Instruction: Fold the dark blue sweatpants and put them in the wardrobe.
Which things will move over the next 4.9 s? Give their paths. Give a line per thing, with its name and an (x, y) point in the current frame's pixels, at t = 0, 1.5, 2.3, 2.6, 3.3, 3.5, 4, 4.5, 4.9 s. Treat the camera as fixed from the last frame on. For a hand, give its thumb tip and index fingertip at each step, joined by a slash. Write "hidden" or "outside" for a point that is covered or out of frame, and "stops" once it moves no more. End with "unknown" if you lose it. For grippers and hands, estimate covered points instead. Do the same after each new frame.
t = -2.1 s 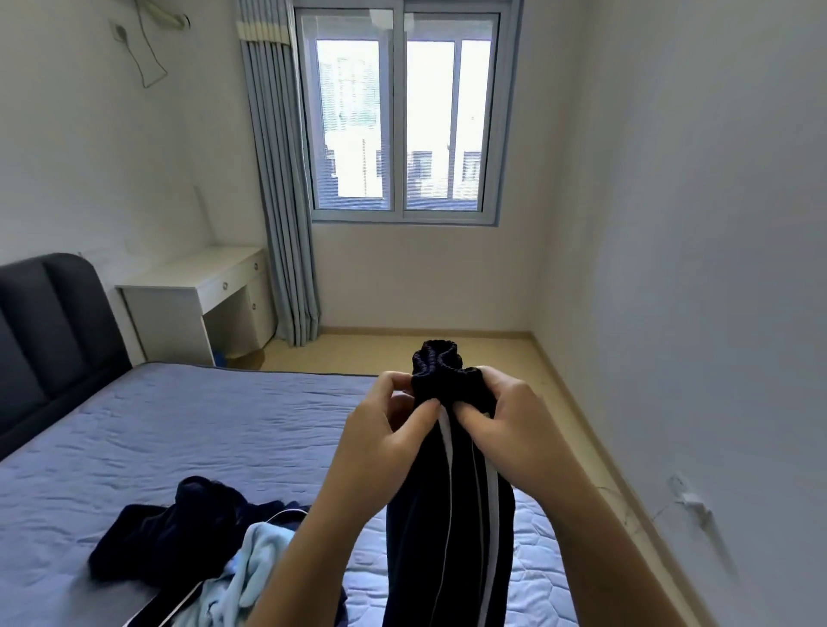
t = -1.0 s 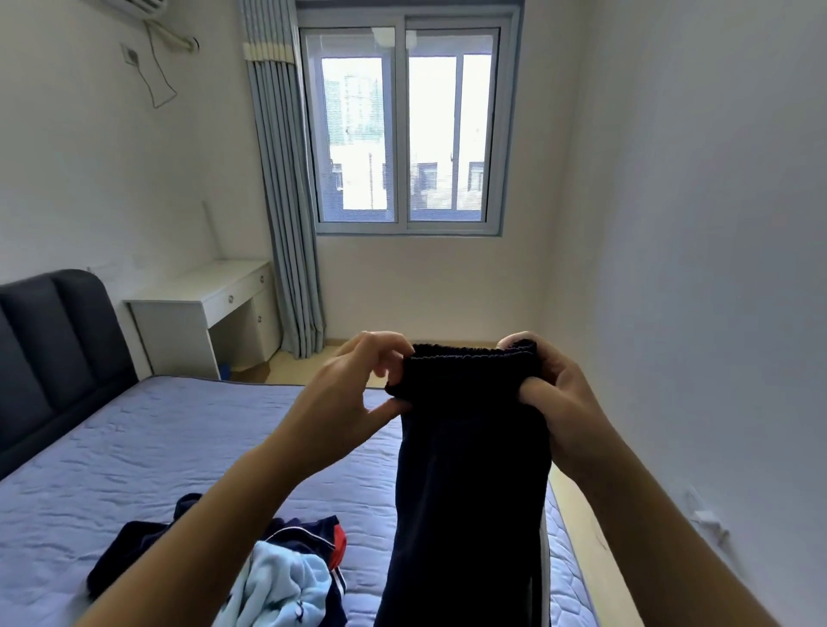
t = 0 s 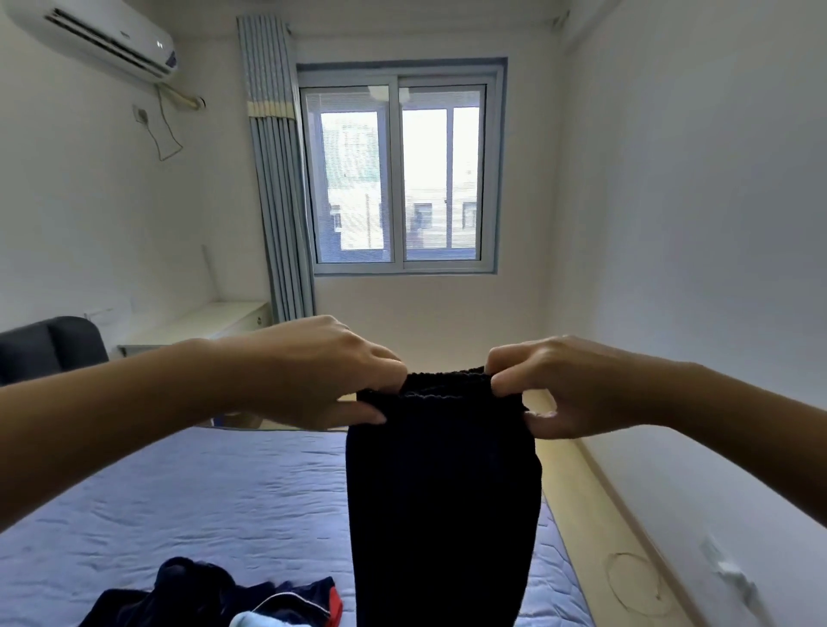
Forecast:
dark blue sweatpants with white side stripes: (442, 498) (433, 369) (458, 341) (430, 289) (453, 379) (467, 412) (462, 405) (465, 343) (507, 596)
left hand: (390, 415)/(378, 397) (411, 233)/(408, 231) (399, 226)/(398, 244) (413, 167)/(406, 169) (428, 281)/(422, 276) (435, 250)/(423, 244) (437, 315)/(428, 309) (445, 259)/(437, 256) (472, 601)/(469, 579)
right hand: (508, 417)/(499, 413) (483, 244)/(476, 231) (477, 238)/(467, 244) (478, 171)/(478, 157) (485, 285)/(484, 271) (505, 255)/(504, 240) (492, 326)/(486, 317) (517, 270)/(504, 260) (560, 609)/(539, 587)

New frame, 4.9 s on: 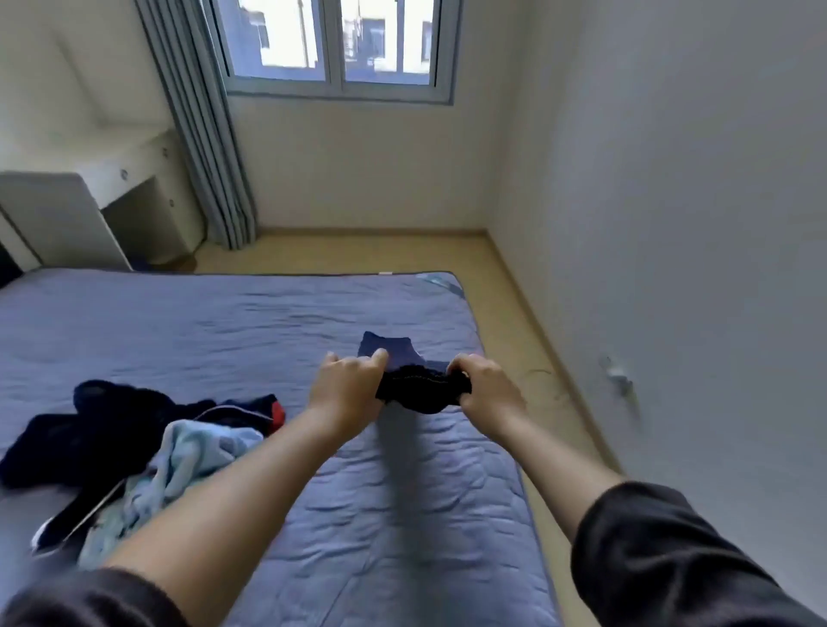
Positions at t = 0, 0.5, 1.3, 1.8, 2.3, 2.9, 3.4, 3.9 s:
dark blue sweatpants with white side stripes: (416, 381) (398, 542) (403, 588) (410, 622) (401, 524) (399, 520) (403, 580) (403, 588)
left hand: (380, 386)/(378, 369) outside outside outside (377, 454)/(373, 457) (371, 566)/(368, 566) outside outside/(365, 620)
right hand: (465, 390)/(448, 374) outside outside outside (418, 454)/(417, 456) (429, 557)/(429, 556) outside (470, 605)/(454, 607)

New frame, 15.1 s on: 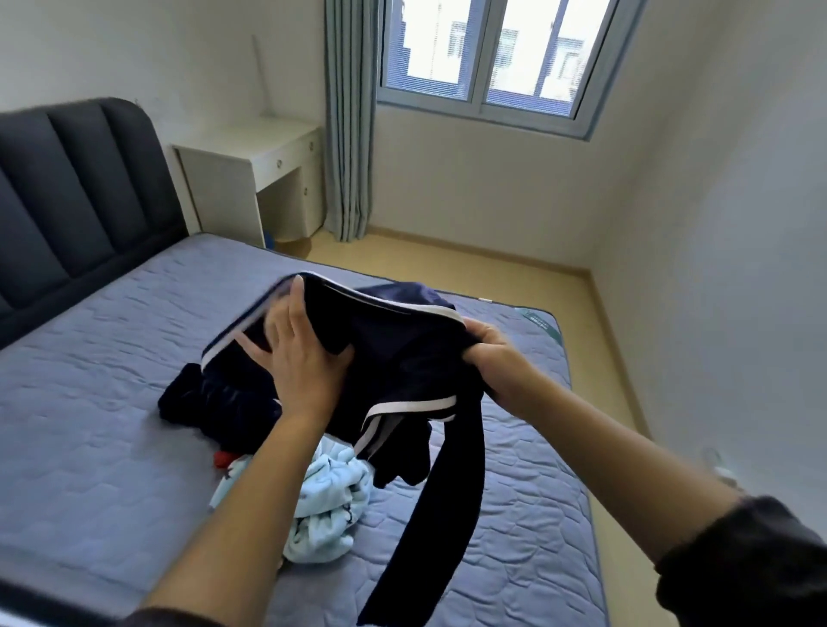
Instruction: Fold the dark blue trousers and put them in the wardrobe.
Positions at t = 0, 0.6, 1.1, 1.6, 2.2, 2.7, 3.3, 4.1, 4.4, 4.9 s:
dark blue trousers with white trim: (394, 375) (388, 397) (355, 366) (367, 405) (510, 500) (452, 521) (434, 509) (434, 536) (466, 530) (587, 448)
left hand: (349, 343)/(295, 283) (373, 287)/(380, 303) (420, 233)/(431, 238) (325, 295)/(312, 305) (454, 410)/(461, 386) (421, 363)/(428, 366) (359, 384)/(344, 383) (361, 407)/(328, 424) (381, 391)/(403, 377) (382, 228)/(388, 217)
right hand: (458, 366)/(421, 334) (458, 366)/(457, 324) (390, 396)/(417, 352) (467, 358)/(460, 361) (490, 343)/(483, 353) (453, 443)/(466, 396) (522, 455)/(504, 444) (537, 489)/(520, 463) (576, 450)/(548, 419) (660, 309)/(672, 313)

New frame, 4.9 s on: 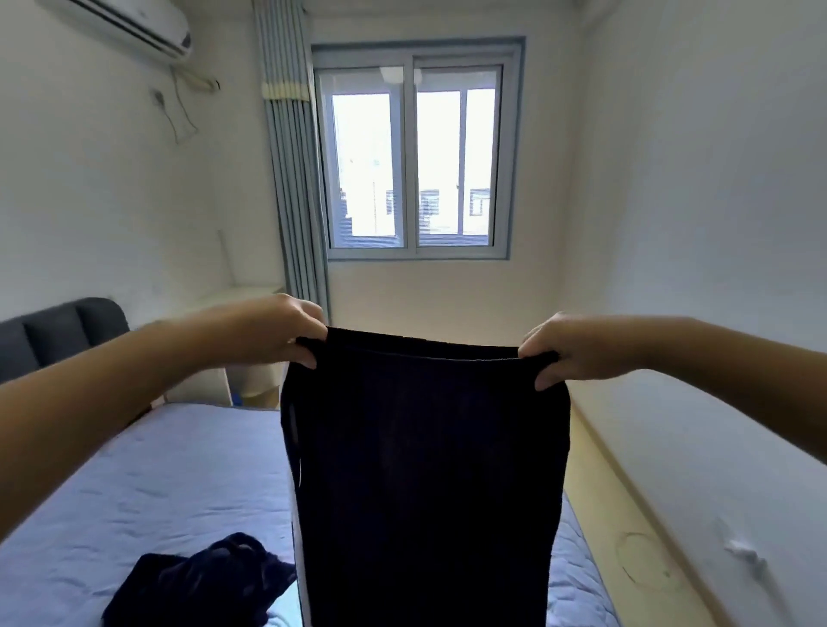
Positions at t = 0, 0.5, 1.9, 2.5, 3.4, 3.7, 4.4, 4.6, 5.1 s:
dark blue trousers with white trim: (426, 481) (452, 393) (525, 383) (499, 361) (487, 372) (479, 379) (433, 377) (445, 374) (463, 375)
left hand: (313, 365)/(317, 356) (339, 286)/(337, 279) (429, 227)/(427, 238) (500, 215)/(494, 216) (429, 308)/(444, 289) (437, 300)/(447, 278) (408, 267)/(419, 244) (401, 272)/(433, 251) (393, 277)/(404, 272)
right hand: (533, 384)/(535, 385) (563, 263)/(573, 257) (615, 233)/(613, 226) (514, 245)/(505, 190) (517, 293)/(487, 236) (534, 302)/(519, 281) (507, 332)/(488, 317) (516, 294)/(496, 292) (519, 286)/(484, 262)

